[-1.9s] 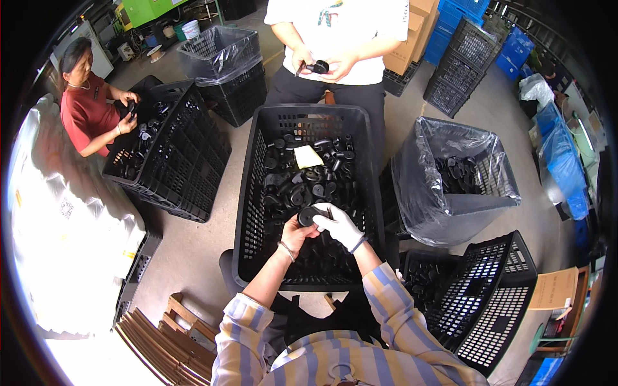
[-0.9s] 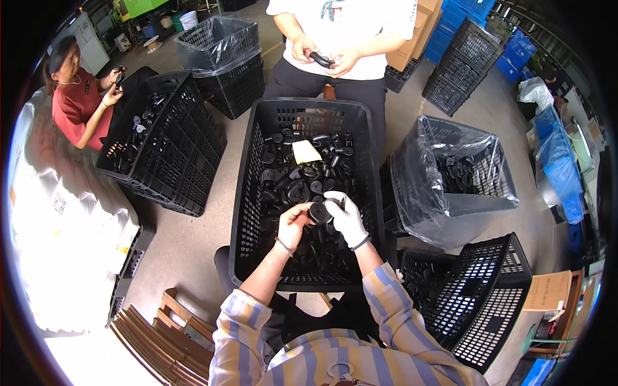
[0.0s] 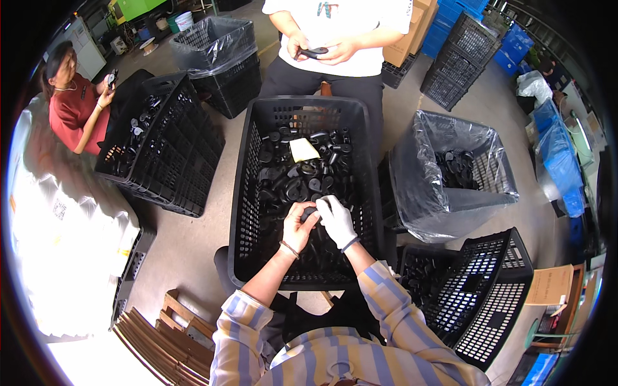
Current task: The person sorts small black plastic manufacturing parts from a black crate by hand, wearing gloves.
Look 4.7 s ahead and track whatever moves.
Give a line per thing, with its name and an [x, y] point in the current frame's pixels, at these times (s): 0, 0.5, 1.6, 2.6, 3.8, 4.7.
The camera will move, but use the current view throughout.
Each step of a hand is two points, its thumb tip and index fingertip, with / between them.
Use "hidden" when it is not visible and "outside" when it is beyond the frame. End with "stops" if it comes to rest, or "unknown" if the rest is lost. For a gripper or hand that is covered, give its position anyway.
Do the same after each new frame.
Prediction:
black-handled trimming knife: [328, 205] [332, 206] [350, 216] [330, 200] hidden [338, 243]
black plastic caster-shaped part: hidden hidden hidden [306, 209] [316, 201] [291, 217]
left hand: [315, 214]/[315, 203] [295, 200]/[307, 199] [295, 229]/[291, 223] [296, 217]/[299, 207] [309, 216]/[309, 208] [279, 227]/[285, 213]
right hand: [318, 203]/[320, 204] [323, 205]/[325, 196] [385, 176]/[361, 167] [315, 199]/[311, 196] [311, 203]/[321, 190] [327, 214]/[317, 225]

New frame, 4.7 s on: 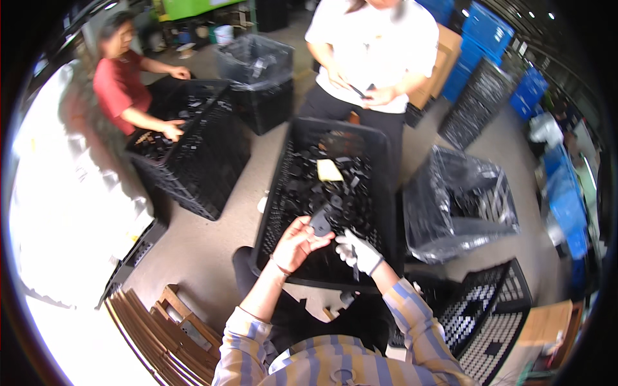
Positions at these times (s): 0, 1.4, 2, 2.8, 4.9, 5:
black-handled trimming knife: [353, 259] [326, 253] [326, 254] [332, 258] [340, 255] [340, 254]
black plastic caster-shaped part: [321, 222] [308, 243] [312, 245] [317, 249] [314, 258] [314, 258]
left hand: [309, 228]/[315, 218] [313, 266]/[311, 237] [314, 267]/[313, 243] [322, 273]/[317, 245] stops
right hand: [348, 230]/[337, 240] [349, 261]/[339, 246] [348, 265]/[337, 248] [342, 261]/[341, 252] [348, 260]/[351, 254] [348, 260]/[351, 255]

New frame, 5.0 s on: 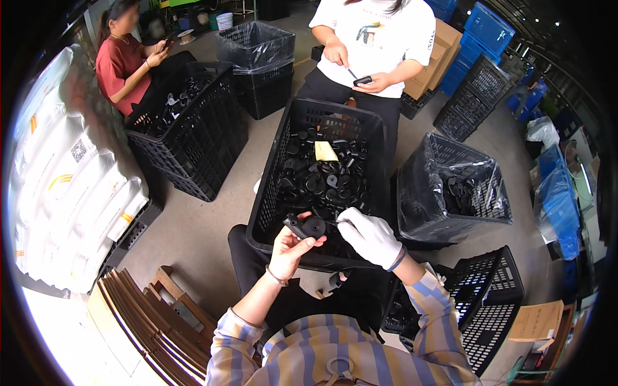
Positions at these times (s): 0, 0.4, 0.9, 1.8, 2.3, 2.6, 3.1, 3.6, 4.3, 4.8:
black-handled trimming knife: [334, 223] [330, 228] [323, 233] [330, 240] [339, 225] [339, 220] [341, 220] [339, 225] [340, 229] [345, 229]
black plastic caster-shaped part: [308, 227] [308, 227] [304, 229] [319, 250] [318, 244] [318, 244] [324, 240] [319, 238] [318, 228] [319, 229]
left hand: [313, 240]/[310, 214] [314, 238]/[311, 219] [315, 245]/[309, 231] [311, 253]/[314, 237] [311, 245]/[311, 229] [323, 246]/[318, 228] [324, 252]/[326, 240] [321, 248]/[316, 232] [311, 235]/[316, 229] [314, 240]/[312, 235]
right hand: [342, 228]/[345, 224] [343, 232]/[342, 223] [340, 239]/[331, 226] [337, 238]/[331, 240] [332, 232]/[320, 228] [330, 229]/[324, 230] [329, 229]/[330, 227] [326, 234]/[322, 225] [331, 237]/[330, 239] [334, 235]/[331, 235]

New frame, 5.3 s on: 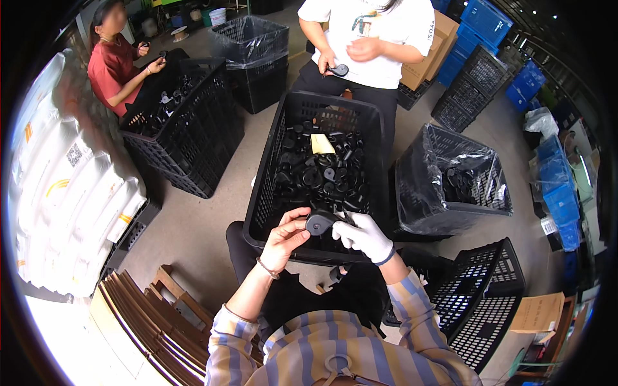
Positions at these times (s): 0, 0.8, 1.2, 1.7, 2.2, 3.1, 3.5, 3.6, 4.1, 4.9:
black-handled trimming knife: [349, 218] [343, 246] [348, 208] [318, 224] [314, 224] [326, 216] [324, 215] [324, 216] [346, 228] [333, 222]
black plastic caster-shaped part: [321, 223] [317, 225] [300, 221] [299, 230] [304, 234] [314, 226] [312, 227] [314, 229] [322, 244] [315, 242]
left hand: [309, 235]/[314, 224] [320, 238]/[315, 205] [303, 227]/[302, 212] [287, 227]/[310, 228] [298, 230]/[306, 230] [328, 241]/[319, 217] [329, 237]/[320, 233] [330, 240]/[320, 233] [333, 266]/[321, 231] [316, 261]/[321, 227]
right hand: [337, 224]/[337, 230] [334, 220]/[328, 240] [344, 223]/[339, 223] [333, 230]/[329, 218] [336, 232]/[323, 216] [337, 221]/[329, 210] [340, 225]/[329, 215] [340, 227]/[330, 216] [340, 235]/[336, 233] [326, 235]/[320, 229]

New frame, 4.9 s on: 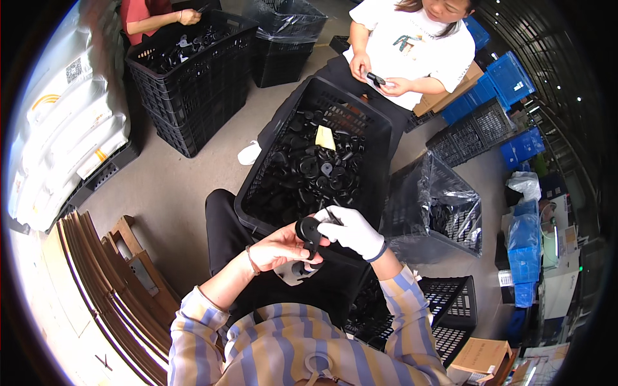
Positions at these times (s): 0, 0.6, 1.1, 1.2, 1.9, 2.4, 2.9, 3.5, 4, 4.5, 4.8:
black-handled trimming knife: [333, 217] [337, 220] [316, 231] [326, 230] [392, 254] [389, 240] [397, 248] [359, 216] [377, 220] [371, 230] [374, 231]
black plastic caster-shaped part: hidden hidden hidden hidden hidden hidden hidden [332, 203] [347, 215] [349, 218] [351, 220]
left hand: [308, 252]/[318, 218] [315, 237]/[317, 228] [306, 246]/[303, 236] [310, 236]/[304, 226] [254, 236]/[263, 223] [265, 222]/[260, 208] [256, 229]/[265, 219] [323, 204]/[323, 194] [334, 221]/[336, 209] [334, 222]/[344, 215] [340, 232]/[346, 223]
right hand: [323, 228]/[317, 220] [328, 226]/[328, 224] [313, 236]/[316, 236] [323, 235]/[326, 234] [402, 244]/[394, 237] [393, 234]/[383, 229] [397, 240]/[387, 235] [346, 215]/[349, 203] [362, 220]/[358, 212] [364, 229]/[367, 215] [365, 230]/[367, 216]

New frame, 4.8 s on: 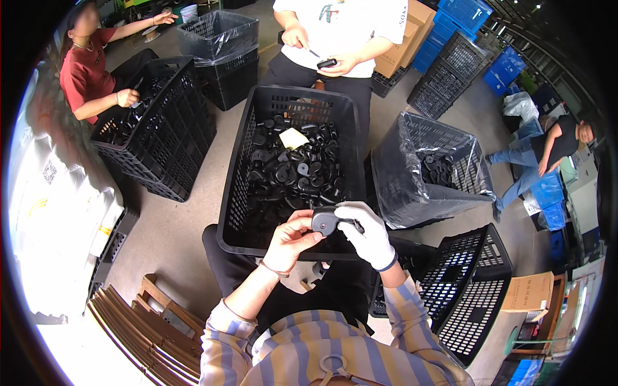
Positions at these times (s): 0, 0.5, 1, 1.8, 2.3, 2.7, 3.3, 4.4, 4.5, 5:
black-handled trimming knife: [353, 224] [354, 220] [335, 231] [338, 232] [358, 222] [365, 233] [341, 215] [394, 221] [414, 218] [370, 237]
black plastic caster-shaped part: [326, 221] [325, 230] [319, 221] [323, 221] [343, 221] [347, 219] [321, 236] [400, 171] hidden hidden
left hand: [320, 236]/[323, 225] [305, 222]/[327, 221] [305, 228]/[320, 214] [320, 229]/[318, 225] [347, 224]/[335, 225] [349, 228]/[336, 223] [302, 231]/[318, 230] [282, 229]/[289, 236] [305, 240]/[312, 241] [311, 336]/[378, 315]
right hand: [345, 225]/[341, 212] [342, 226]/[337, 207] [352, 236]/[350, 224] [348, 236]/[346, 229] [354, 229]/[356, 240] [351, 227]/[360, 242] [331, 222]/[324, 217] [411, 184]/[395, 185] [434, 186]/[414, 183] [373, 207]/[356, 206]

